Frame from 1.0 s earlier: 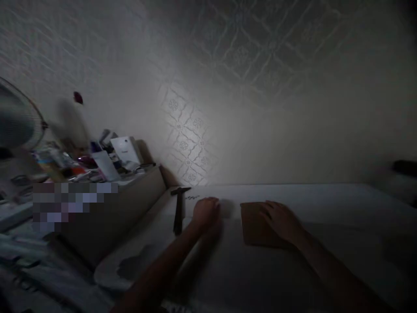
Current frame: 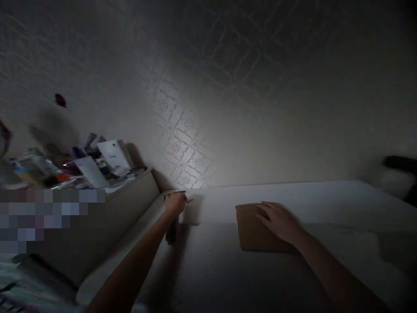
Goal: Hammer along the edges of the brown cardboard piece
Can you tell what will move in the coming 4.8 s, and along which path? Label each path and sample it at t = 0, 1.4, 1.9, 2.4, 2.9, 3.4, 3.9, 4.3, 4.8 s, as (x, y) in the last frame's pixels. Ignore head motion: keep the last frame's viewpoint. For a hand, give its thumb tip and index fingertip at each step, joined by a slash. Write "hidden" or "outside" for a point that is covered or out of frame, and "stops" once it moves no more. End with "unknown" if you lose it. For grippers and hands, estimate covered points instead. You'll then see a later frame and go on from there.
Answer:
dark hammer: (173, 215) (188, 207) (294, 226) (310, 224) (313, 223) (316, 228) stops
left hand: (186, 200)/(187, 202) (195, 210)/(193, 219) unknown
right hand: (258, 214)/(255, 207) (256, 220)/(251, 212) (286, 220)/(284, 220) (297, 213)/(293, 218) (307, 223)/(303, 219) (272, 209)/(270, 208) (268, 213)/(262, 210) (269, 217)/(262, 212) (267, 222)/(260, 214)

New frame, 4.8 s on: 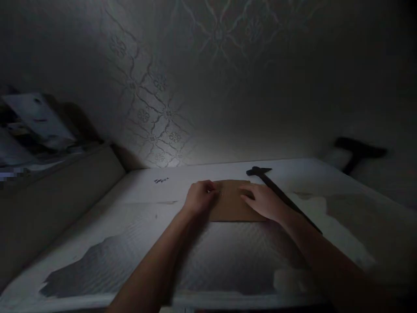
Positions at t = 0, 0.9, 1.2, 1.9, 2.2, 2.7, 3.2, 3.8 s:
dark hammer: (282, 196) (282, 193) (282, 193) (263, 188) (260, 190) stops
left hand: (215, 192)/(217, 192) (214, 196)/(218, 196) (216, 197)/(218, 197) (214, 202)/(214, 186) (215, 202)/(213, 183) (216, 202)/(213, 181) (216, 201)/(214, 181) (216, 212)/(213, 191)
right hand: (243, 196)/(236, 189) (267, 185)/(268, 178) (271, 186)/(273, 184) (253, 188)/(242, 178) (250, 191)/(238, 180) (249, 192)/(236, 182) stops

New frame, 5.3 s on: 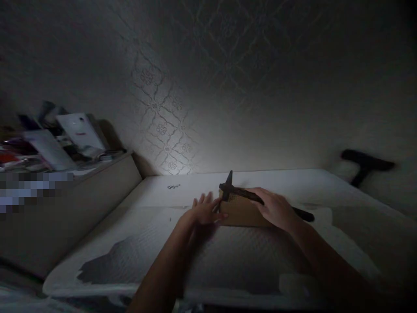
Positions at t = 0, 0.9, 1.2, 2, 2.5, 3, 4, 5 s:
dark hammer: (264, 200) (264, 202) (264, 201) (264, 201) (265, 200) (265, 200) (266, 200) (293, 197)
right hand: (255, 200)/(244, 191) (254, 201)/(244, 191) (255, 201)/(245, 191) (255, 201)/(244, 191) (256, 200)/(244, 191) (256, 200)/(245, 190) (256, 200)/(246, 191) (279, 190)/(276, 185)

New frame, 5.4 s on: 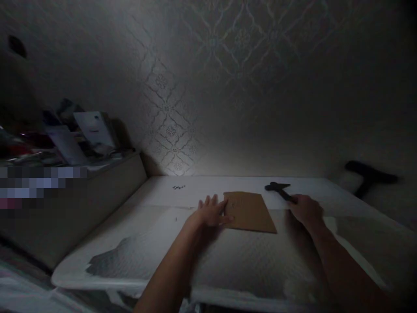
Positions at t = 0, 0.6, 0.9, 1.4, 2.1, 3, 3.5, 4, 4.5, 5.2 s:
dark hammer: (302, 207) (300, 213) (300, 213) (300, 213) (300, 213) (300, 213) (300, 213) (300, 212) (303, 206) (277, 202)
right hand: (290, 200)/(288, 199) (263, 199)/(260, 190) (250, 206)/(245, 200) (250, 205)/(246, 199) (250, 205)/(246, 199) (249, 204)/(245, 198) (249, 205)/(246, 199) (287, 201)/(289, 193) (287, 197)/(284, 184) (267, 199)/(258, 188)

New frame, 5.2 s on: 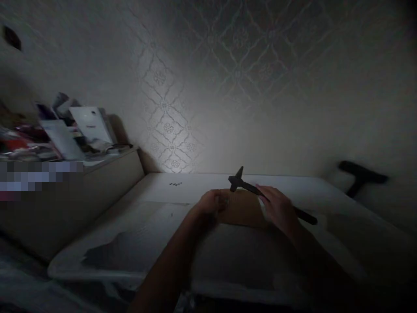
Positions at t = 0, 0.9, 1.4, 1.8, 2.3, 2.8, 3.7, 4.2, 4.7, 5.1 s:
left hand: (225, 207)/(228, 201) (227, 204)/(226, 204) (227, 204)/(227, 202) (230, 216)/(223, 193) (232, 216)/(223, 194) unknown
right hand: (261, 196)/(253, 186) (258, 200)/(248, 193) (257, 200)/(248, 193) (257, 201)/(249, 193) (257, 201)/(248, 194) (257, 202)/(251, 195) stops

